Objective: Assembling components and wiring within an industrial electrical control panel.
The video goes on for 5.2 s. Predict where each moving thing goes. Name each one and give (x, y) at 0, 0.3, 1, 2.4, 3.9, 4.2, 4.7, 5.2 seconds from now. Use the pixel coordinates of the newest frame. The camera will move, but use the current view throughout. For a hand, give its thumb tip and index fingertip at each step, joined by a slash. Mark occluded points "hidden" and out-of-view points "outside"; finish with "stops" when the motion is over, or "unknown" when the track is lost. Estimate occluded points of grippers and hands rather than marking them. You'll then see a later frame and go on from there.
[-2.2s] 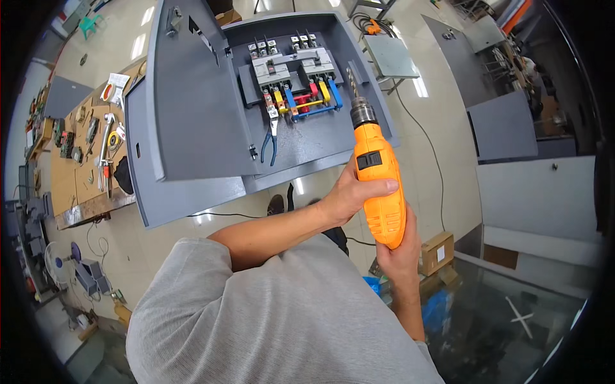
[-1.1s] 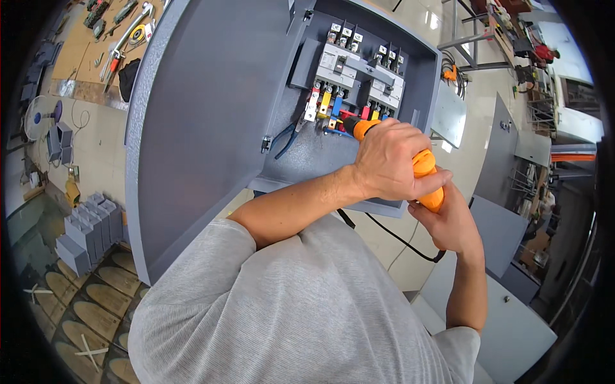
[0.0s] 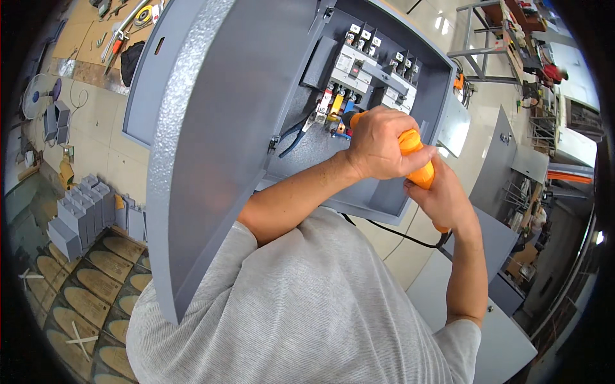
orange electric drill: (406, 144) (405, 137) (393, 143) (392, 150) (398, 145) (404, 122) (402, 118) (408, 113)
left hand: (428, 151)/(413, 138) (426, 141)/(410, 130) (415, 151)/(399, 142) (411, 159)/(397, 145) (416, 151)/(402, 139) (425, 123)/(404, 120) (422, 119)/(403, 115) (429, 114)/(405, 114)
right hand: (412, 186)/(417, 152) (412, 182)/(416, 150) (404, 188)/(405, 147) (398, 193)/(402, 153) (401, 184)/(406, 158) (415, 166)/(412, 139) (417, 166)/(413, 136) (421, 157)/(417, 136)

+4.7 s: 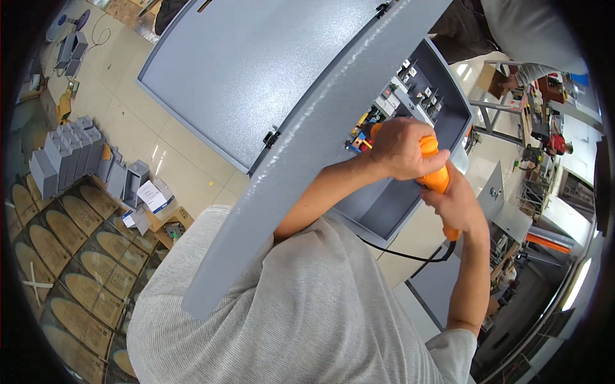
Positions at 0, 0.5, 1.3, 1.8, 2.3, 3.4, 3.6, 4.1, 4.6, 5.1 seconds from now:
orange electric drill: (425, 148) (432, 145) (425, 163) (432, 162) (436, 186) (250, 274) (152, 237) (54, 180) (67, 106) (64, 84)
left hand: (444, 154)/(427, 145) (452, 151)/(430, 145) (442, 173)/(429, 159) (449, 170)/(434, 159) (465, 238)/(458, 204) (256, 312)/(254, 278) (162, 260)/(127, 228) (62, 178)/(48, 166) (74, 106)/(69, 94) (69, 83)/(69, 74)
right hand: (426, 195)/(429, 167) (432, 188)/(433, 168) (420, 208)/(428, 181) (430, 209)/(435, 182) (431, 246)/(454, 212) (257, 263)/(256, 243) (178, 248)/(172, 214) (110, 144)/(110, 109) outside outside

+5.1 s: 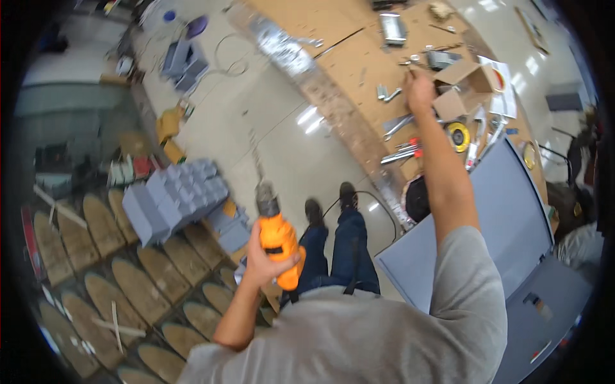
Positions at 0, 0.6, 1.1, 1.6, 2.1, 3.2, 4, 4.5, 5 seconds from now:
orange electric drill: (278, 242) (284, 206) (301, 209) (306, 229) (305, 232) (286, 197) (369, 364) outside outside
small metal chuck key: (410, 65) (315, 160) (335, 173) (340, 186) (339, 195) hidden hidden hidden hidden
left hand: (298, 254)/(279, 221) (302, 230)/(299, 178) (308, 227)/(305, 182) (315, 259)/(315, 214) (315, 261)/(317, 215) (307, 212)/(290, 178) (381, 370)/(379, 359) outside outside
right hand: (404, 74)/(410, 76) (331, 170)/(324, 161) (329, 143)/(338, 158) (366, 159)/(356, 188) (369, 157)/(354, 196) (382, 109)/(373, 129) (348, 377)/(371, 371) outside outside

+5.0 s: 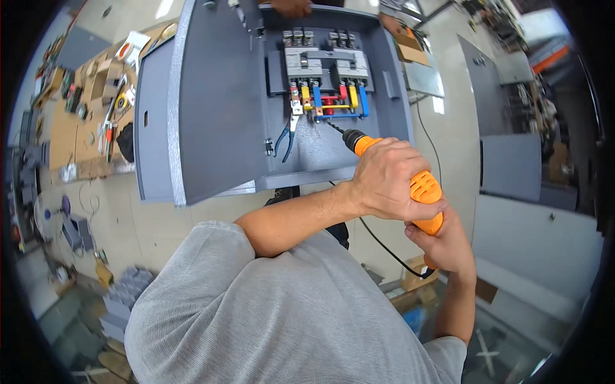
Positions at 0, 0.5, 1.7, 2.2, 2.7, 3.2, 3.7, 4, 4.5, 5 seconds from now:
orange electric drill: (413, 182) (384, 91) (360, 83) (363, 97) (360, 100) (359, 101) (360, 103) (360, 103) (356, 58) (367, 48)
left hand: (433, 203)/(419, 178) (403, 87)/(382, 78) (376, 77)/(358, 74) (376, 94)/(360, 85) (375, 98)/(358, 88) (374, 100)/(358, 89) (375, 102)/(358, 91) (376, 103)/(359, 91) (365, 46)/(351, 53) (376, 34)/(359, 47)
right hand: (409, 229)/(418, 199) (409, 123)/(392, 88) (387, 112)/(374, 88) (387, 125)/(370, 89) (384, 127)/(368, 91) (383, 129)/(367, 93) (385, 130)/(368, 94) (385, 130)/(369, 94) (382, 81)/(368, 64) (396, 70)/(379, 56)

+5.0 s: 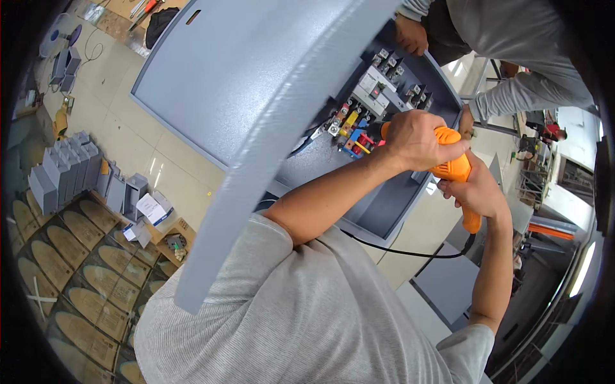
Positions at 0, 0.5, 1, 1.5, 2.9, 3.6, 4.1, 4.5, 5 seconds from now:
orange electric drill: (444, 147) (442, 180) (424, 212) (437, 236) (218, 284) (77, 83) (118, 10) (110, 14) (113, 18)
left hand: (463, 147)/(439, 138) (461, 188)/(441, 173) (445, 231)/(432, 209) (441, 278)/(438, 268) (208, 253)/(230, 229) (98, 87)/(91, 70) (134, 11)/(122, 10) (126, 24)/(107, 25) (164, 149)/(149, 135)
right hand: (448, 187)/(446, 161) (441, 222)/(444, 201) (418, 254)/(425, 225) (400, 270)/(422, 248) (254, 283)/(248, 257) (178, 199)/(187, 172) (197, 214)/(217, 208) (202, 213)/(222, 209) (248, 249)/(260, 245)

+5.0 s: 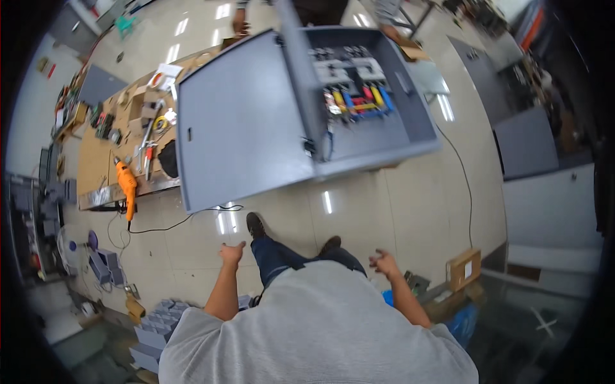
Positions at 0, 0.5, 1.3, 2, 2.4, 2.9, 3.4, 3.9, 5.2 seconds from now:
grey electrical control cabinet: (360, 104) (360, 104) (384, 94) (361, 104) stops
left hand: (245, 242)/(224, 244) (368, 210)/(357, 205) (364, 134)/(357, 147) (353, 148)/(349, 162) (361, 145)/(359, 158) (356, 158)/(339, 154) (361, 175)/(345, 199) (367, 167)/(353, 192) (414, 60)/(404, 52)
right hand: (370, 258)/(376, 250) (420, 186)/(421, 179) (451, 152)/(449, 148) (426, 76)/(422, 76) (441, 108)/(438, 108) (417, 65)/(416, 64) (380, 45)/(380, 45) (396, 40)/(392, 40) (399, 46)/(398, 48)

